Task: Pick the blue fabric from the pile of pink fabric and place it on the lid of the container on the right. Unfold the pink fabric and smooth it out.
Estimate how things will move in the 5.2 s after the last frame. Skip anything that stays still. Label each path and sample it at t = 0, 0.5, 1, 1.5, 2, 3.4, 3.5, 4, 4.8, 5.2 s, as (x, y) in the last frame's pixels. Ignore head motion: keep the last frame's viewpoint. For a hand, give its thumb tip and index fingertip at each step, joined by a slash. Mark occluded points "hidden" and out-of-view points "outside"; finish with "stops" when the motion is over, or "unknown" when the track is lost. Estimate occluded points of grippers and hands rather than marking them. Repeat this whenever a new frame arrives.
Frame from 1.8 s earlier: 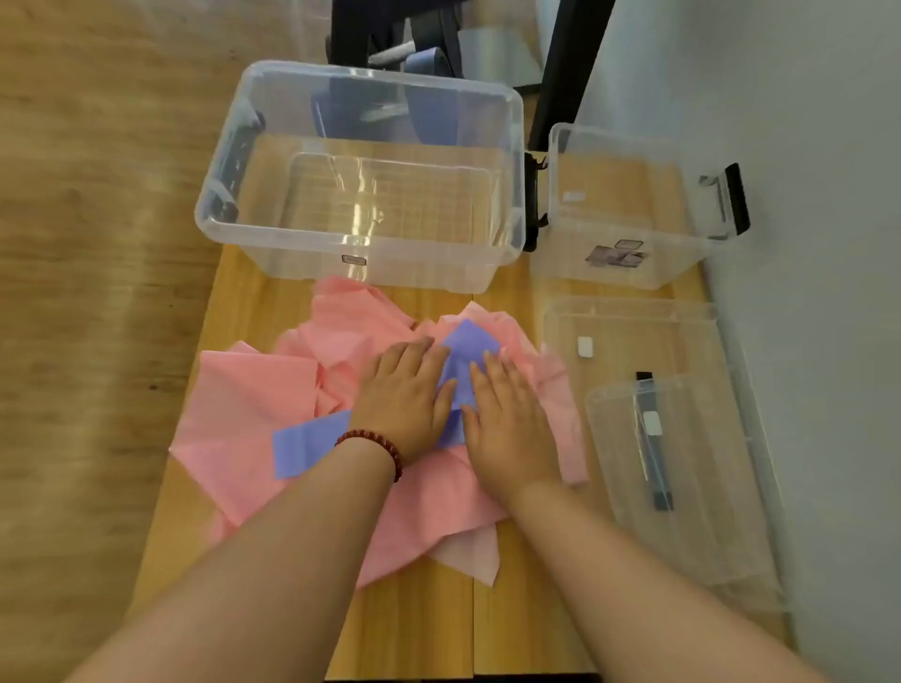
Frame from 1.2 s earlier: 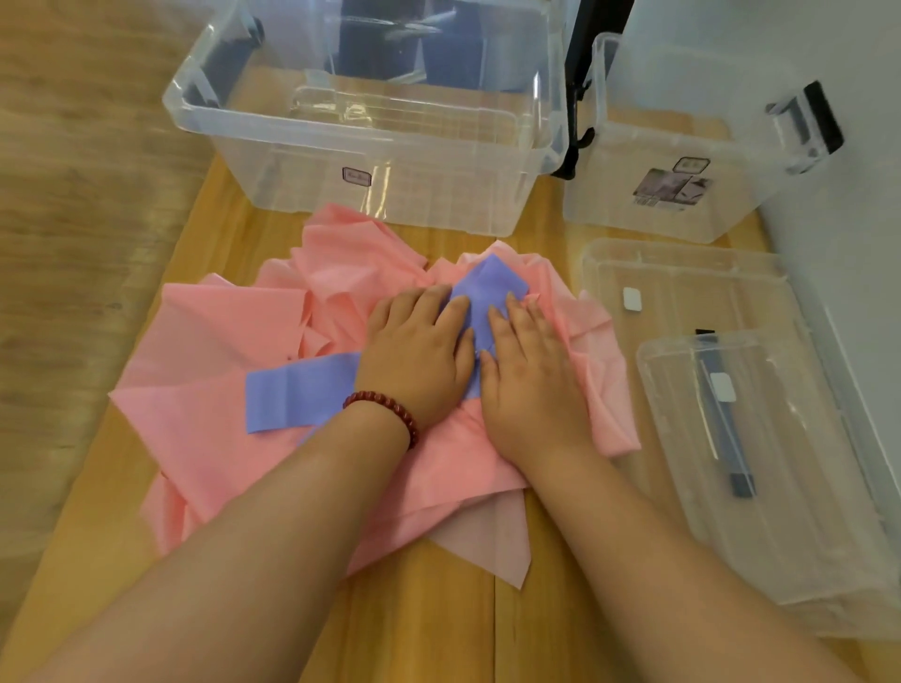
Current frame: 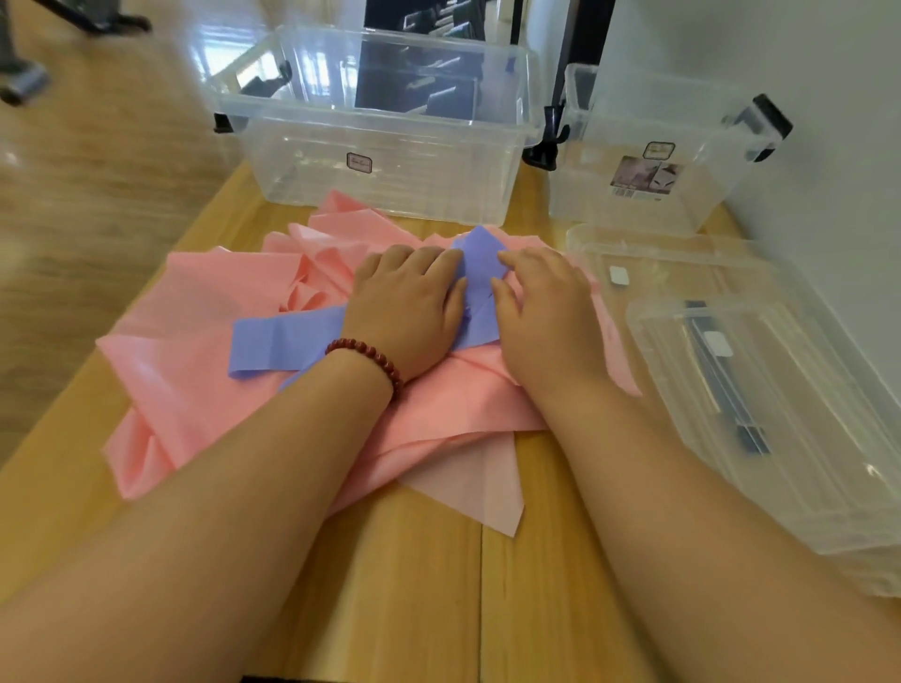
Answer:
blue fabric band: (472, 296) (461, 291) (458, 290) (455, 317) (431, 334) (639, 367) (684, 345) (685, 393) (768, 455) (768, 455)
pink fabric band: (373, 359) (373, 359) (373, 359) (373, 359) (373, 359) (373, 359) (373, 359) (373, 359) (420, 324) (386, 345)
left hand: (456, 282)/(443, 269) (444, 299)/(422, 281) (437, 308)/(415, 299) (398, 278)/(398, 262) (407, 354)/(384, 304) (494, 393)/(469, 312) (496, 392)/(470, 313) (482, 375)/(462, 314) (447, 371)/(372, 208) (321, 303)/(351, 240)
right hand: (499, 280)/(500, 254) (486, 307)/(482, 291) (470, 321)/(457, 295) (557, 295)/(531, 286) (439, 344)/(444, 308) (671, 341)/(648, 353) (719, 336)/(701, 348) (643, 350)/(633, 329) (497, 238)/(464, 250) (480, 316)/(501, 259)

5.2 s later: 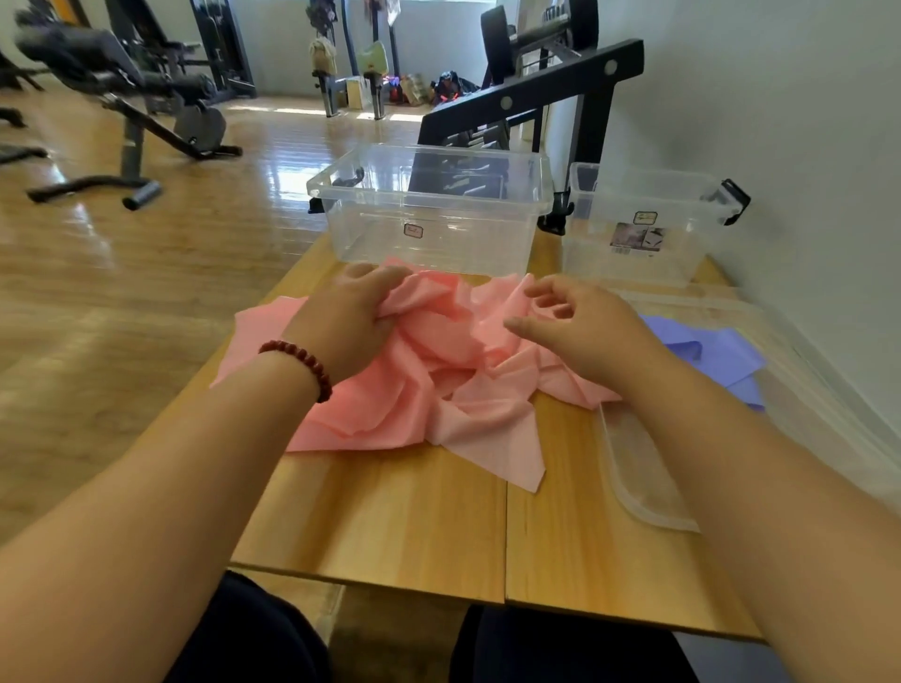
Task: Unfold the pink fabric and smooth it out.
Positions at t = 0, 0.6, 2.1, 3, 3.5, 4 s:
pink fabric band: (429, 359) (434, 375) (436, 363) (436, 366) (440, 365) (447, 371)
left hand: (389, 310)/(412, 269) (424, 390)/(408, 354) (452, 354)/(439, 313) (460, 399)/(449, 338) (449, 387)/(441, 345) (417, 333)/(415, 301)
right hand: (503, 316)/(519, 282) (499, 333)/(492, 313) (467, 356)/(480, 323) (468, 386)/(481, 337) (478, 383)/(487, 337) (528, 299)/(514, 304)

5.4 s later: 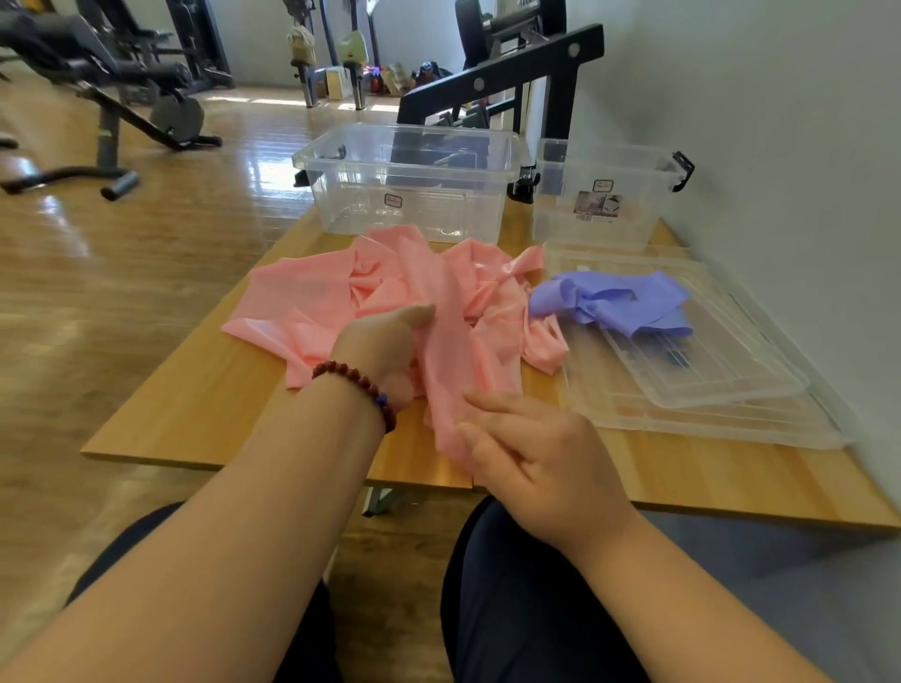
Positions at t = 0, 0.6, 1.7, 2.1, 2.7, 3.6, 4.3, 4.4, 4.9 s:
pink fabric band: (443, 331) (435, 355) (445, 351) (425, 343) (422, 338) (429, 343) (423, 335) stops
left hand: (441, 309)/(441, 324) (416, 327)/(410, 305) (419, 303)/(426, 319) (404, 264)/(390, 273) (389, 241)/(384, 243) (387, 251)/(399, 252) (373, 230)/(383, 234) (378, 229)/(387, 227) (388, 208)/(411, 201)
right hand: (469, 421)/(451, 408) (456, 285)/(462, 285) (481, 312)/(486, 337) (442, 337)/(432, 333) (436, 215)/(437, 213) (426, 195)/(427, 161) (425, 189)/(433, 170) (413, 216)/(427, 210) (418, 231)/(431, 269)

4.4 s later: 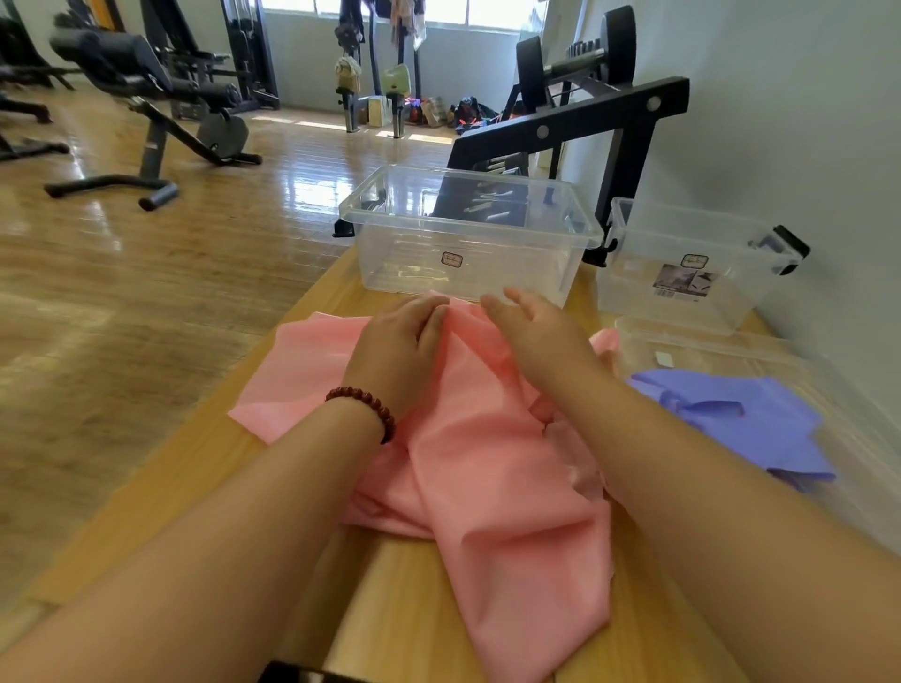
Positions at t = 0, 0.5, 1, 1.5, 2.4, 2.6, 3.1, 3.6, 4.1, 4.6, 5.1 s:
pink fabric band: (479, 444) (502, 477) (542, 458) (571, 446) (594, 450) (560, 433) (535, 433) (609, 485) (622, 428) (558, 447) (585, 414)
left hand: (439, 308)/(447, 302) (469, 303)/(504, 300) (515, 367)/(518, 365) (574, 404)/(551, 387) (611, 483)/(553, 456) (533, 392)/(518, 382) (526, 368)/(541, 321) (622, 491)/(582, 463) (582, 384)/(609, 400) (582, 417)/(562, 348) (595, 518)/(566, 430)
right hand: (484, 296)/(496, 284) (506, 336)/(517, 386) (647, 286)/(590, 309) (676, 302)/(672, 245) (665, 358)/(668, 298) (665, 391)/(686, 319) (619, 414)/(566, 413) (684, 365)/(677, 394) (774, 296)/(774, 293) (617, 433)/(577, 446) (708, 309)/(682, 286)

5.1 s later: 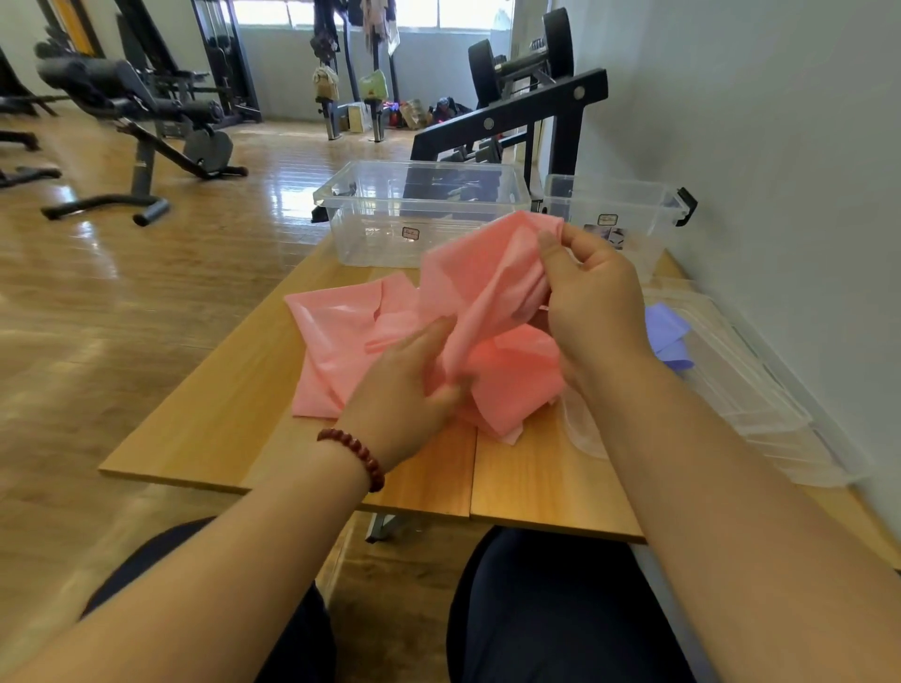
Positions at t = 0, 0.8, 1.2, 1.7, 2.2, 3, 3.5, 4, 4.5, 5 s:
pink fabric band: (476, 310) (455, 337) (473, 338) (449, 317) (482, 326) (458, 345) (463, 339) (482, 336) (497, 352) (489, 369)
left hand: (482, 374)/(468, 326) (474, 302)/(426, 273) (442, 319)/(449, 325) (418, 233)/(426, 220) (415, 299)/(436, 310) (414, 287)/(449, 302) (392, 275)/(408, 285) (426, 290)/(445, 290) (473, 343)/(460, 323) (478, 331)/(445, 334)
right hand: (542, 227)/(538, 218) (500, 293)/(496, 305) (533, 259)/(520, 260) (481, 300)/(481, 284) (551, 238)/(551, 235) (513, 292)/(487, 345) (513, 272)/(504, 310) (545, 246)/(525, 272) (545, 258)/(533, 253) (507, 338)/(522, 299)

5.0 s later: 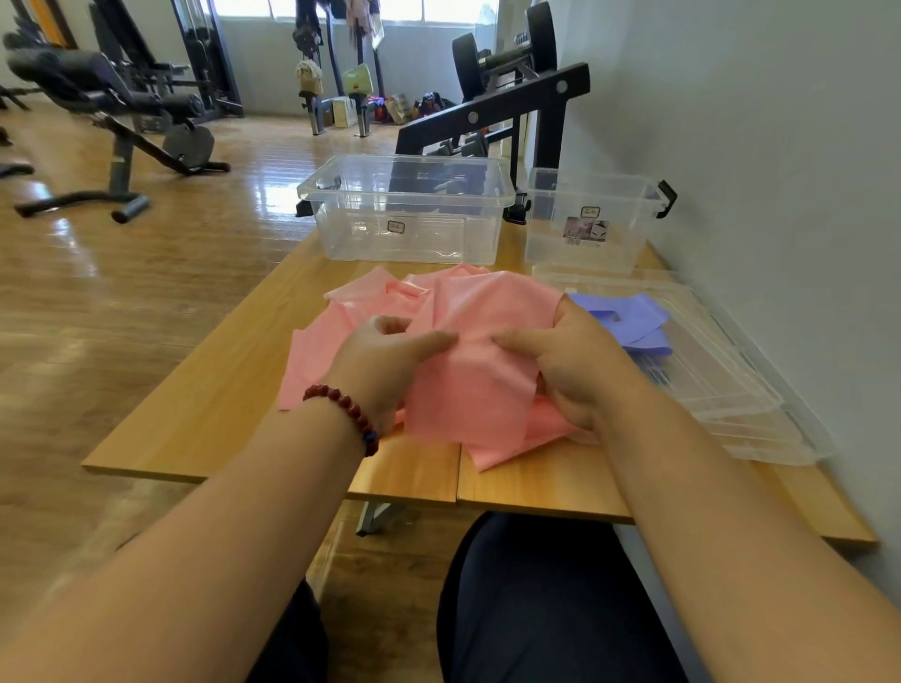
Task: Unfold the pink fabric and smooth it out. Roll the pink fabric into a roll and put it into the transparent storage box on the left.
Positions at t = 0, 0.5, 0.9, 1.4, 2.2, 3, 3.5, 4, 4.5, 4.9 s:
pink fabric band: (472, 359) (477, 357) (490, 368) (508, 375) (517, 381) (512, 375) (517, 363) (517, 368) stops
left hand: (460, 321)/(428, 325) (427, 317)/(428, 319) (440, 325)/(438, 326) (445, 344)/(453, 314) (473, 330)/(475, 334) (464, 322)/(493, 331) (483, 304)/(485, 307) (472, 320)/(471, 328) (461, 323)/(473, 317) (458, 324)/(469, 315)
right hand: (488, 329)/(503, 290) (492, 356)/(543, 291) (547, 319)/(564, 300) (572, 334)/(571, 326) (571, 332)/(579, 320) (570, 339)/(567, 341) (584, 307)/(577, 311) (573, 318)/(572, 321) (576, 315)/(565, 310) (570, 323)/(564, 320)

